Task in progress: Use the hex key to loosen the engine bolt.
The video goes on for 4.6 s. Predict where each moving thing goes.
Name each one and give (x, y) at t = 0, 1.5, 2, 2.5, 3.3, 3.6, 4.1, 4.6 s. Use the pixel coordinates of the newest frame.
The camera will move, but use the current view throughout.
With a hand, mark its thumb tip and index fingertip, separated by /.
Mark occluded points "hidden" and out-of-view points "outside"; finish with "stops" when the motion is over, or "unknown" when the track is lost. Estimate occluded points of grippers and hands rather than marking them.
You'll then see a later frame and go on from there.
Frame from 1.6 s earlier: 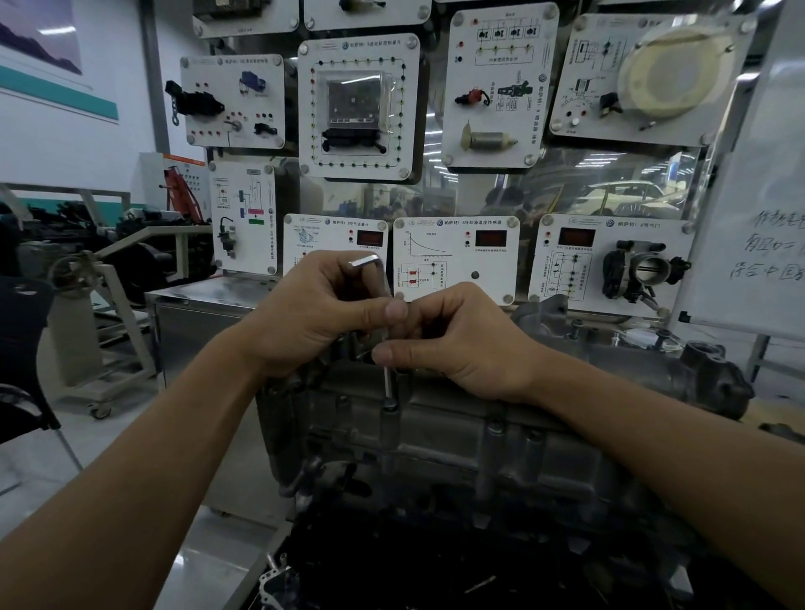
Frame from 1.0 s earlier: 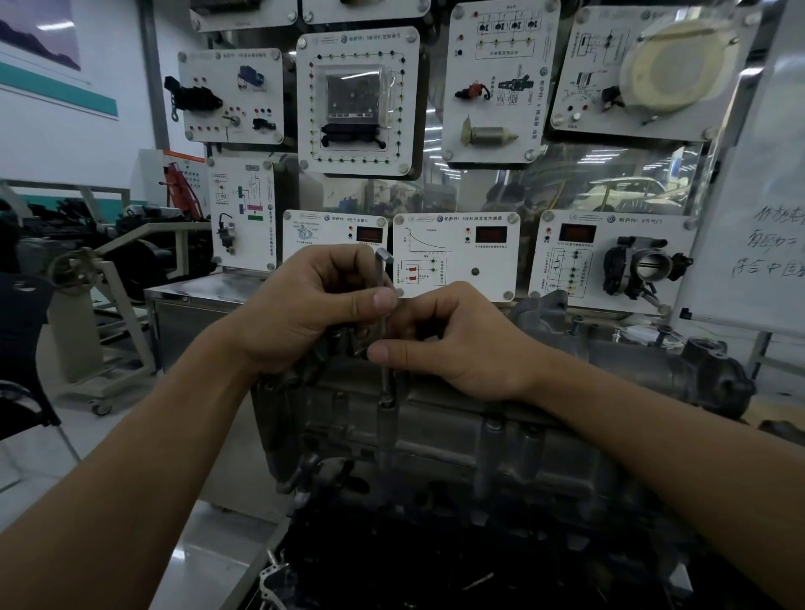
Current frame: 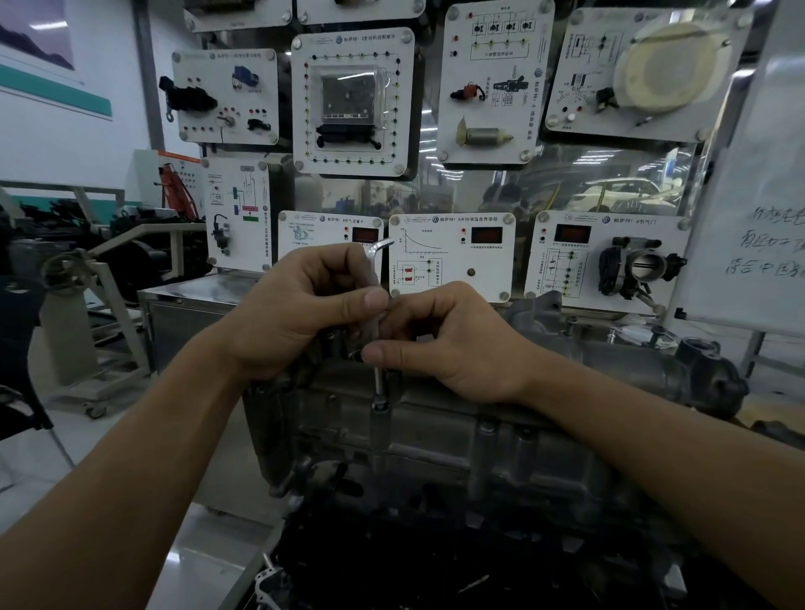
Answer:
left hand: (390, 298)/(375, 300) (379, 296)/(380, 298) (377, 290)/(390, 287) (390, 299)/(370, 308) (390, 305)/(378, 311) (390, 303)/(395, 297) (383, 299)/(383, 301) (374, 290)/(402, 288)
right hand: (369, 345)/(373, 344) (369, 351)/(367, 342) (376, 347)/(364, 345) (364, 356)/(375, 349) (367, 353)/(367, 345) (375, 347)/(373, 347) (373, 347)/(368, 338) (384, 341)/(360, 327)

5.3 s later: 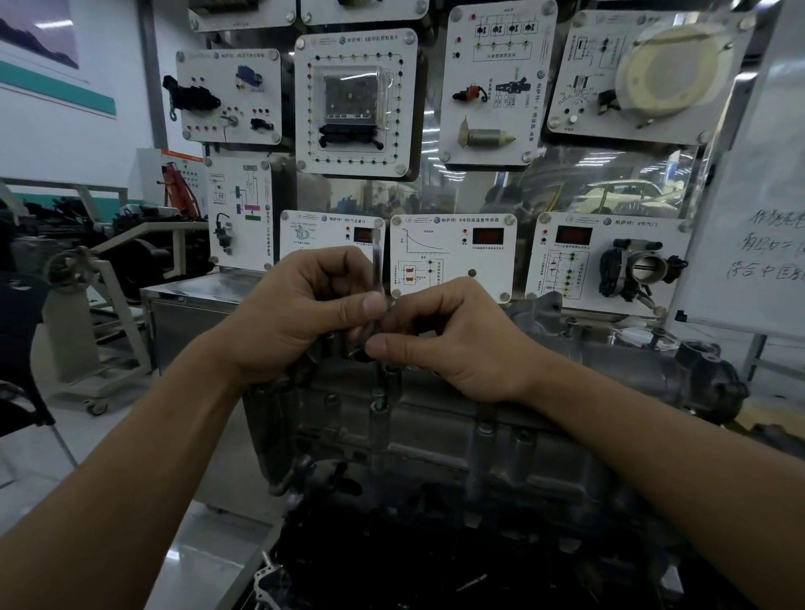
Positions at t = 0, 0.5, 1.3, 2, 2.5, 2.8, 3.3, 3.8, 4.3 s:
left hand: (388, 295)/(383, 299) (388, 294)/(377, 301) (388, 292)/(370, 301) (384, 291)/(386, 295) (377, 284)/(397, 286) (385, 290)/(381, 296) (378, 287)/(399, 285) (389, 299)/(380, 302) (371, 292)/(400, 289)
right hand: (375, 338)/(370, 331) (371, 340)/(363, 332) (369, 341)/(368, 336) (372, 337)/(358, 331) (373, 338)/(383, 362) (370, 343)/(359, 340) (377, 341)/(373, 344) (367, 344)/(361, 334) (383, 336)/(362, 328)

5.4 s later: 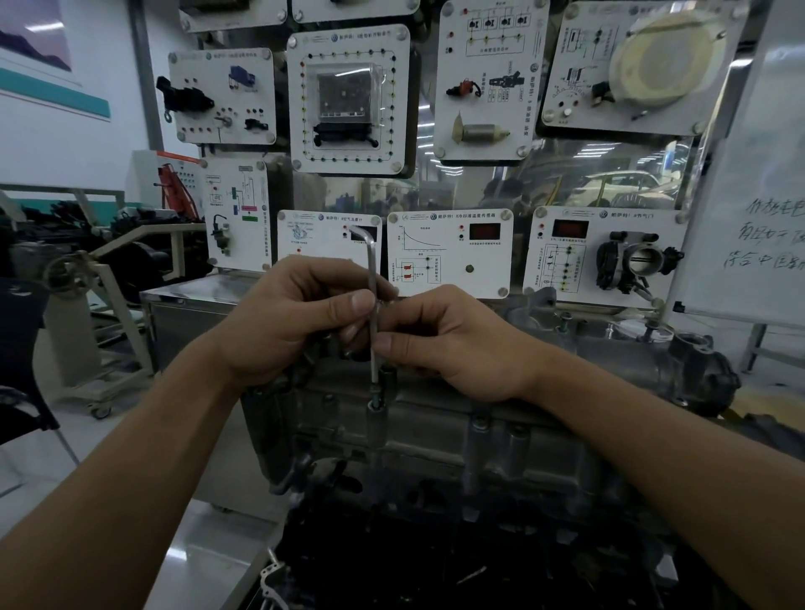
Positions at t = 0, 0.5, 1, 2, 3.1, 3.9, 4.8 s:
silver L-shaped hex key: (374, 308) (425, 290) (486, 328) (490, 346) (484, 342) (483, 332) (487, 333)
left hand: (376, 295)/(395, 294) (395, 279)/(407, 287) (488, 309)/(515, 300) (490, 336)/(500, 331) (488, 337)/(493, 332) (488, 325)/(517, 321) (501, 321)/(515, 321)
right hand: (382, 339)/(352, 326) (424, 325)/(420, 347) (473, 354)/(481, 381) (470, 376)/(481, 384) (476, 360)/(468, 366) (473, 363)/(469, 374) (475, 358)/(461, 362)

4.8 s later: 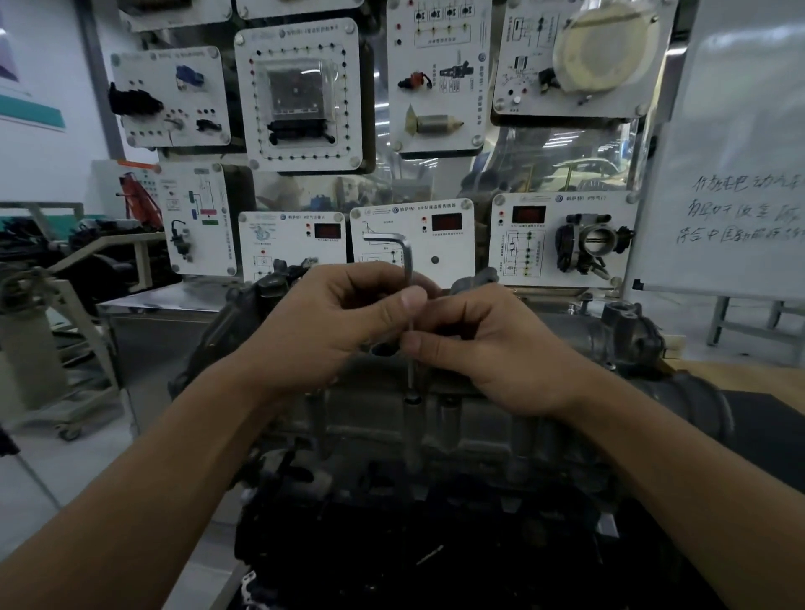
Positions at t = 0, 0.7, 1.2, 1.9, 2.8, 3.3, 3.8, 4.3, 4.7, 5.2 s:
left hand: (418, 297)/(435, 297) (424, 307)/(424, 306) (420, 303)/(432, 297) (402, 295)/(431, 288) (414, 304)/(431, 302) (422, 292)/(421, 303) (421, 303)/(414, 303) (406, 296)/(433, 286) (423, 297)/(427, 296) (418, 298)/(422, 302)
right hand: (402, 337)/(390, 342) (399, 343)/(399, 345) (396, 335)/(394, 343) (408, 335)/(400, 357) (404, 338)/(389, 350) (400, 339)/(407, 355) (394, 348)/(407, 354) (404, 339)/(394, 354) (402, 337)/(402, 345) (395, 335)/(396, 342)

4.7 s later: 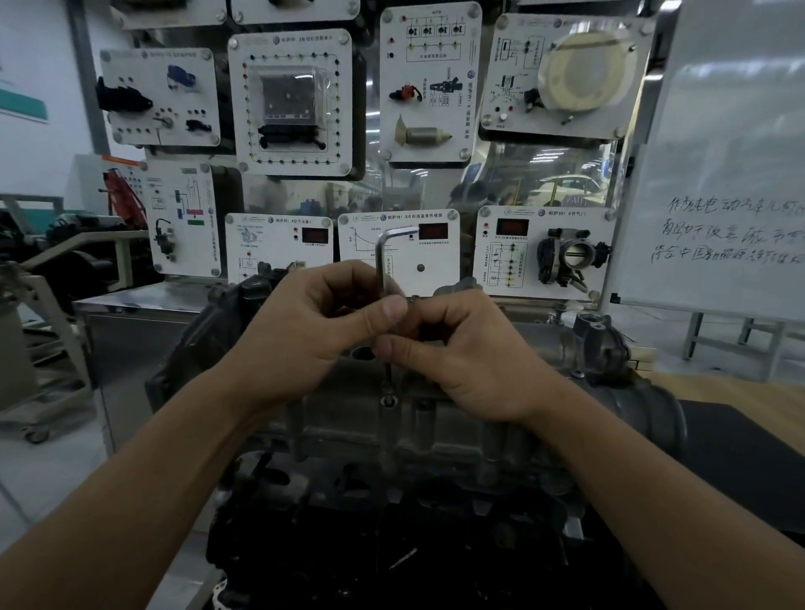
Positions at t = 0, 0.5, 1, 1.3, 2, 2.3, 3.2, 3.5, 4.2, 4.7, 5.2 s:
silver L-shaped hex key: (382, 304) (385, 305) (386, 308) (389, 311) (388, 303) (385, 303) (392, 303) (394, 304) (395, 296) (401, 292) (397, 286)
left hand: (400, 303)/(404, 302) (395, 304)/(400, 308) (380, 299)/(416, 292) (396, 310)/(408, 305) (395, 312)/(398, 310) (387, 300)/(409, 288) (389, 304)/(402, 303) (384, 305)/(407, 282) (409, 314)/(406, 294) (406, 381)/(415, 369) (408, 375)/(404, 380)
right hand: (380, 341)/(379, 349) (373, 339)/(374, 346) (384, 341)/(374, 351) (372, 342)/(373, 348) (371, 345)/(374, 349) (381, 338)/(387, 359) (371, 343)/(384, 357) (385, 334)/(382, 353) (385, 328)/(395, 353) (396, 325)/(396, 352) (377, 284)/(400, 339)

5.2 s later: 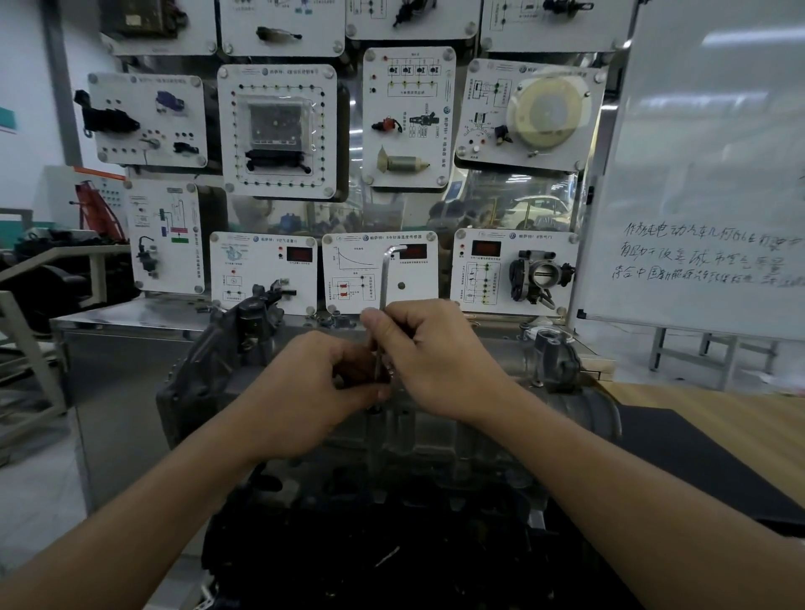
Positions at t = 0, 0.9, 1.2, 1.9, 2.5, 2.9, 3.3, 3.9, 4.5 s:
silver L-shaped hex key: (382, 309) (484, 325) (483, 334) (475, 341) (475, 345) (473, 342) (475, 344) (470, 342) (470, 337)
left hand: (391, 386)/(388, 390) (474, 297)/(493, 295) (479, 322)/(502, 316) (494, 332)/(477, 332) (485, 335)/(499, 334) (486, 324)/(492, 330) (484, 346)/(485, 345) (479, 334)/(503, 331) (477, 330)/(492, 327)
right hand: (366, 308)/(385, 355) (469, 327)/(473, 369) (468, 336)/(471, 371) (467, 360)/(463, 363) (459, 367)/(462, 369) (463, 368)/(462, 375) (462, 372)/(462, 376) (468, 361)/(456, 371) (465, 366)/(469, 384)

